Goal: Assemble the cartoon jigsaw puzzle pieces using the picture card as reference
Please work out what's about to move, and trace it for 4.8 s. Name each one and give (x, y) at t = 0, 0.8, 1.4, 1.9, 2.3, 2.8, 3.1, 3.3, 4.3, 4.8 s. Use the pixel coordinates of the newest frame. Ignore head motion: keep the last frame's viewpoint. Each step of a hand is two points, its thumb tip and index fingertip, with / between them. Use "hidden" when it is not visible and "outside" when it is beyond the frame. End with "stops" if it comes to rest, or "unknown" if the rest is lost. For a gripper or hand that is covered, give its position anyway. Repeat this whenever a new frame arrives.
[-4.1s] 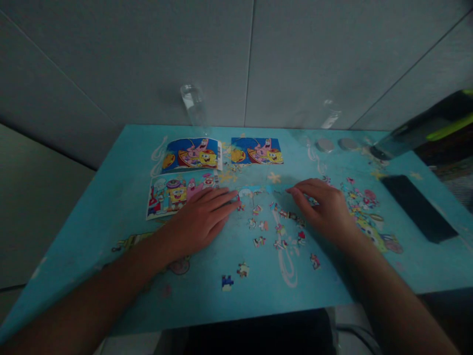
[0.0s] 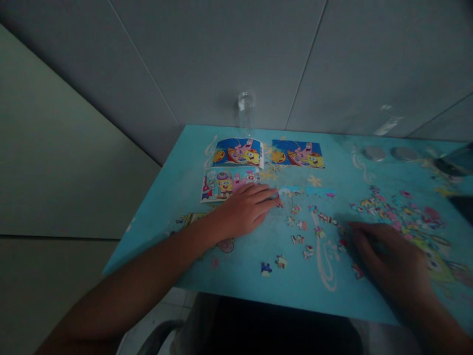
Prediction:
red jigsaw piece: (342, 245) (342, 245) (341, 245) (321, 236) (281, 209) stops
right hand: (355, 237)/(351, 228) (359, 235)/(354, 227) (346, 254)/(341, 244) (329, 243)/(323, 237) (285, 211)/(281, 210) (289, 217)/(281, 214) (286, 218)/(282, 215) (286, 218)/(282, 215) (286, 213)/(282, 211) (292, 211)/(287, 209)

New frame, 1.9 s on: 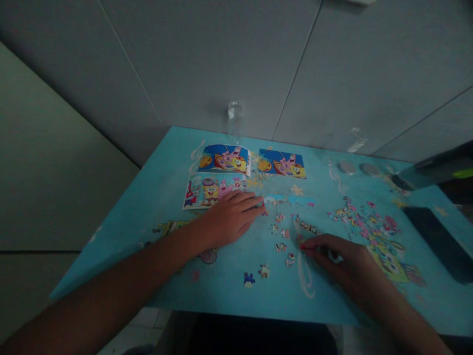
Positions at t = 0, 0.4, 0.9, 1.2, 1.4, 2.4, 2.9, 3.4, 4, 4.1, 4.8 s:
red jigsaw piece: (302, 244) (267, 217) (265, 217) (266, 216) (265, 216) (264, 214) (264, 217) (264, 218) (262, 230) stops
right hand: (309, 251)/(304, 245) (270, 219)/(266, 218) (273, 225)/(265, 222) (271, 226)/(266, 223) (270, 226)/(267, 223) (271, 221)/(266, 219) (277, 220)/(271, 218) (268, 225)/(266, 222) (268, 233)/(265, 229) (268, 233)/(267, 231) (269, 234)/(270, 235)

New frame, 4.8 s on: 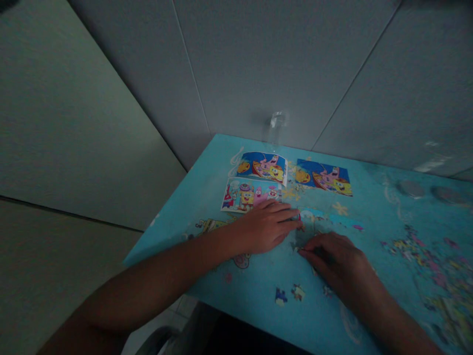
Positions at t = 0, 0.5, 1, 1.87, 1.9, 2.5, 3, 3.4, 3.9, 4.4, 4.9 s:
red jigsaw piece: (296, 248) (301, 248) (368, 223) (362, 242) (362, 242) (363, 242) (364, 243) stops
dark blue jigsaw piece: (281, 297) (281, 297) (281, 297) (281, 297) (281, 297) (281, 297) (281, 297) (281, 297) (289, 268) (297, 243) (298, 231)
right hand: (304, 252)/(306, 253) (310, 253)/(307, 254) (377, 228)/(374, 225) (372, 244)/(368, 245) (371, 243)/(368, 245) (371, 240)/(366, 237) (363, 240)/(356, 236) (339, 257)/(330, 251) (282, 307)/(279, 304) (308, 253)/(292, 250) (323, 235)/(315, 231)

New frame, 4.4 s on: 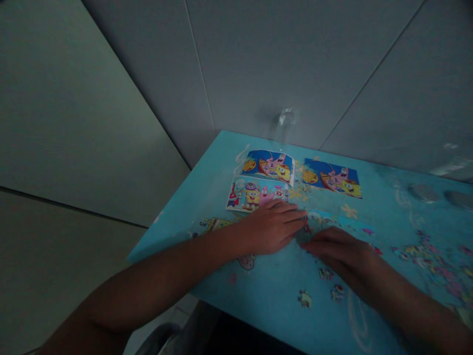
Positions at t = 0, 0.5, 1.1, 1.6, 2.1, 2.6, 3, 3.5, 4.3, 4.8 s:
dark blue jigsaw piece: (304, 246) (305, 233) (307, 235) (307, 236) (307, 230) (295, 263) stops
left hand: (298, 234)/(309, 224) (297, 235)/(311, 225) (297, 235)/(311, 226) (297, 235)/(312, 227) (297, 235)/(311, 225) (296, 235)/(310, 225) (295, 236)/(310, 226) (293, 235)/(310, 225) (287, 234)/(307, 224) (287, 234)/(307, 224)
right hand: (316, 256)/(299, 252) (331, 238)/(323, 234) (313, 242)/(305, 237) (314, 247)/(309, 239) (317, 241)/(313, 239) (303, 273)/(302, 279) (300, 288)/(298, 290) (301, 310)/(306, 315) (288, 354)/(299, 346) outside

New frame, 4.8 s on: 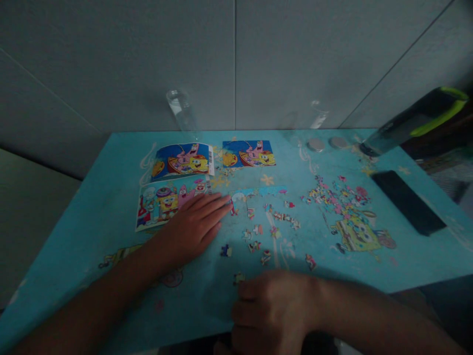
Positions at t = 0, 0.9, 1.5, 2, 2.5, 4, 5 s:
right hand: (230, 351)/(246, 338) outside/(251, 348) outside/(242, 348) (230, 354)/(248, 345) (229, 354)/(251, 343) (233, 256)/(231, 251) (243, 278)/(241, 278)

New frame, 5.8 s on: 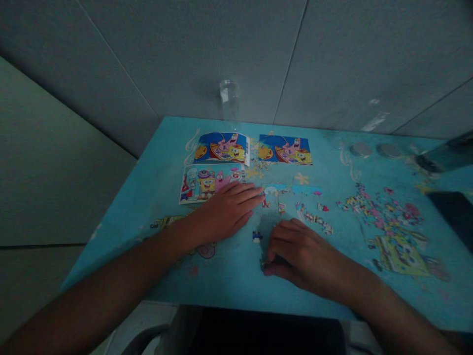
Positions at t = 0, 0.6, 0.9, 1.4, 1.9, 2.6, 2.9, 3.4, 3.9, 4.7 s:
right hand: (266, 272)/(272, 266) (275, 255)/(279, 254) (268, 274)/(273, 269) (330, 209)/(327, 208) (327, 210)/(324, 209) (326, 207)/(319, 203) (322, 210)/(316, 208) (324, 210)/(321, 209) (326, 210)/(323, 211) (329, 205)/(322, 206)

